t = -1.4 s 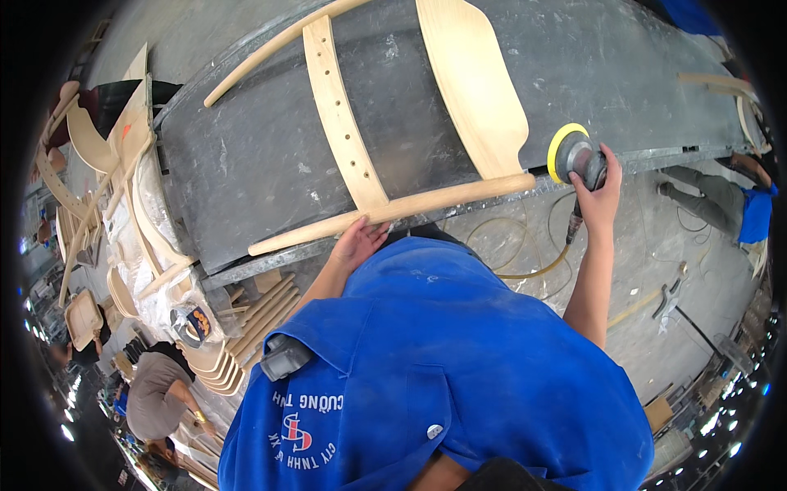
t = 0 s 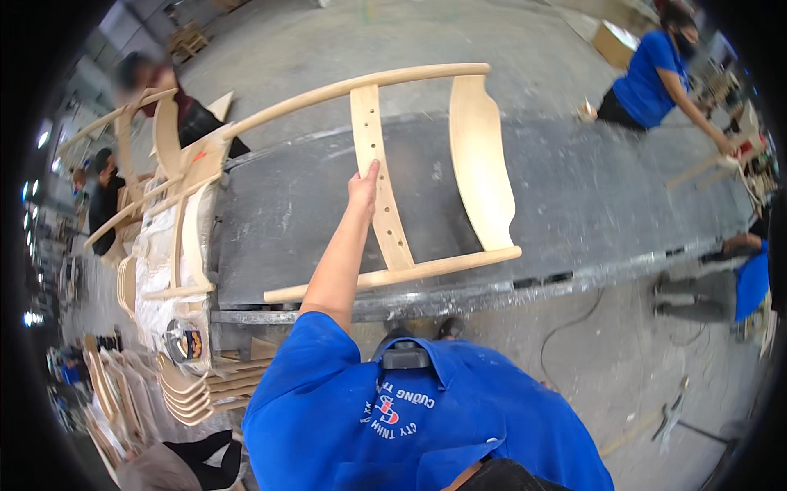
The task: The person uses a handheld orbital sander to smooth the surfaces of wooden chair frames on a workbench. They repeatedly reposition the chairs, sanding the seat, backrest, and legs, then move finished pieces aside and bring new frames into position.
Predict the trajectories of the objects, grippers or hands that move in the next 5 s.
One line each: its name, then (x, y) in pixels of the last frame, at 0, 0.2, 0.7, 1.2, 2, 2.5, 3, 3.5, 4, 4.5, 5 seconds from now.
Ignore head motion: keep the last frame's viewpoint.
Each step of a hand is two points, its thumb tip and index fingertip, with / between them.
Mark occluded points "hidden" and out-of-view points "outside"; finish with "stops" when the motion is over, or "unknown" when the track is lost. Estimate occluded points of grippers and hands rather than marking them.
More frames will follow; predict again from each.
wooden chair back frame: (400, 178) (375, 132) (394, 136) (393, 173) (378, 175) (409, 222) (425, 199) (444, 196) (473, 189) stops
orbital sander with yellow pad: hidden hidden hidden hidden hidden hidden hidden (548, 365) (561, 388) (560, 380) (553, 379)
left hand: (377, 162)/(375, 171) (365, 128)/(358, 126) (364, 103)/(352, 109) (337, 112)/(359, 116) (323, 191)/(342, 174) (383, 283)/(398, 281) (416, 259)/(421, 272) (412, 273)/(403, 258) (408, 271)/(401, 254) (409, 295)/(407, 280) (434, 308)/(432, 299)

